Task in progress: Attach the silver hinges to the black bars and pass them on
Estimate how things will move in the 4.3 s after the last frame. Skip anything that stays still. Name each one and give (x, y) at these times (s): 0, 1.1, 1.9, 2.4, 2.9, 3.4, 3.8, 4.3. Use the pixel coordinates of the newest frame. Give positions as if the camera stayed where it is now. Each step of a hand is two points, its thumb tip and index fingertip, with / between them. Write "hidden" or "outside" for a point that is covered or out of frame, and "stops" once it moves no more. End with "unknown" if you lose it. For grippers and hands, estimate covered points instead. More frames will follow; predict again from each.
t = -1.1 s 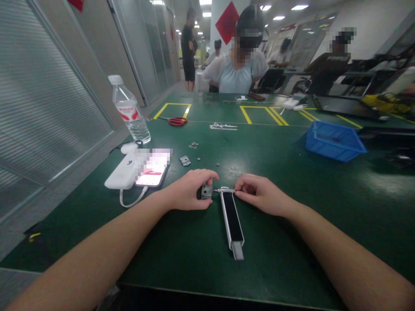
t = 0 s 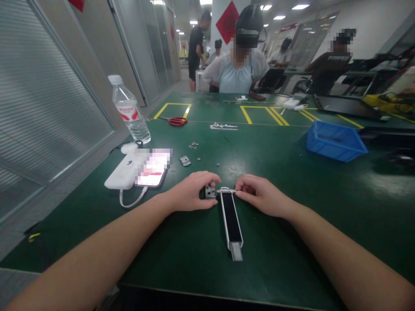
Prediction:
silver hinge: (185, 161) hidden (197, 169) (217, 170) (238, 189) (244, 211) (243, 212) (248, 186)
left hand: (215, 201)/(221, 186) (199, 171)/(199, 160) (191, 170)/(192, 171) (207, 174)/(211, 175) (221, 191)/(228, 195) (230, 204)/(232, 207) (234, 210)/(231, 211) (212, 189)/(212, 187)
right hand: (236, 193)/(237, 195) (235, 194)/(235, 195) (235, 194)/(234, 194) (234, 190)/(232, 187) (238, 182)/(232, 175) (235, 211)/(226, 197) (233, 213)/(229, 201) (240, 187)/(239, 180)

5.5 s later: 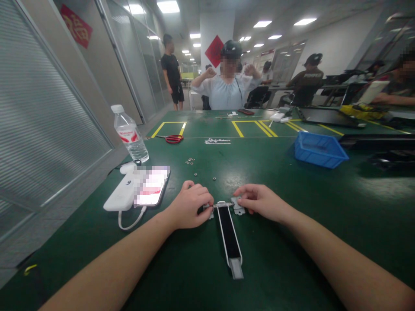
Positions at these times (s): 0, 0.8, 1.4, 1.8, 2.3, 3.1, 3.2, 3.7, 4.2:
small metal nut: (196, 175) (196, 175) (196, 175) (196, 175) (196, 175) hidden hidden hidden (207, 194)
left hand: (210, 208)/(210, 209) (210, 208)/(210, 208) (211, 208)/(211, 209) (212, 210)/(211, 209) (212, 209)/(210, 207) (204, 193)/(200, 171) (205, 193)/(201, 172) (198, 192)/(204, 184) (204, 198)/(211, 193)
right hand: (235, 203)/(234, 198) (234, 205)/(231, 202) (237, 208)/(231, 205) (234, 208)/(230, 205) (234, 208)/(231, 206) (233, 204)/(230, 202) (232, 205)/(230, 202) (235, 205)/(234, 204) (236, 207)/(237, 209)

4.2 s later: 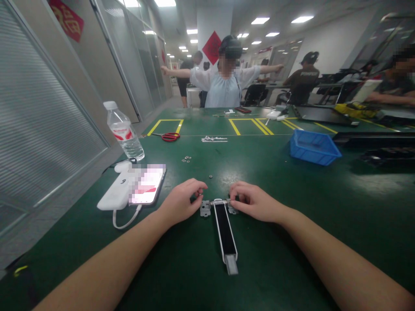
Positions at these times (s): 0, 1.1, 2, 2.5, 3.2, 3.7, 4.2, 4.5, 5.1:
small metal nut: (202, 192) (205, 203) stops
left hand: (200, 196)/(207, 191) (204, 208)/(211, 208) (203, 207)/(213, 205) (204, 208)/(213, 206) (206, 207)/(214, 205) (205, 207)/(211, 206) (205, 207)/(207, 207) stops

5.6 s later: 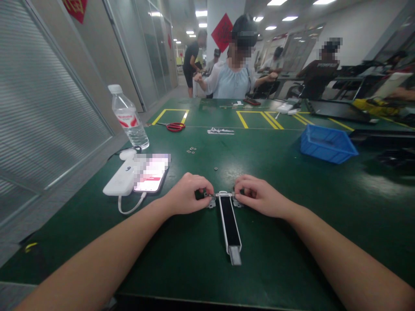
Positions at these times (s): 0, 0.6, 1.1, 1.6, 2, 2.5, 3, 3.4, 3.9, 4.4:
left hand: (211, 198)/(212, 198) (211, 198)/(211, 196) (210, 195)/(211, 197) (211, 197)/(209, 198) (211, 196)/(210, 197) (210, 197)/(209, 198) (210, 191)/(210, 194) (210, 189)/(210, 193) (211, 192)/(211, 195) (211, 199)/(211, 197)

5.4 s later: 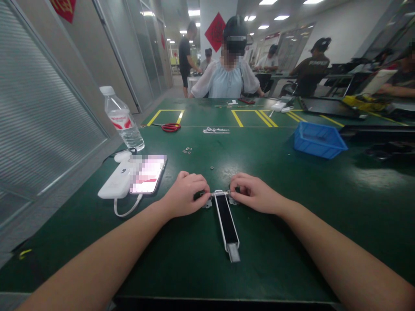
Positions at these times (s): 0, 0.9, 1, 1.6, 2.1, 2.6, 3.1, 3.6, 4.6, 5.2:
small metal nut: (212, 168) (212, 168) (212, 168) hidden hidden hidden hidden (231, 191) stops
left hand: (209, 194)/(207, 197) (205, 182)/(207, 183) (202, 179)/(205, 177) (208, 184)/(216, 171) (203, 182)/(211, 180) (218, 197)/(224, 191) (221, 205)/(230, 198) (208, 196)/(212, 192) (209, 197)/(214, 197) (209, 197)/(213, 197)
right hand: (232, 195)/(232, 197) (232, 195)/(231, 193) (231, 193)/(230, 192) (229, 191)/(228, 194) (229, 191)/(229, 194) (224, 195)/(223, 193) (222, 201)/(221, 200) (232, 194)/(231, 190) stops

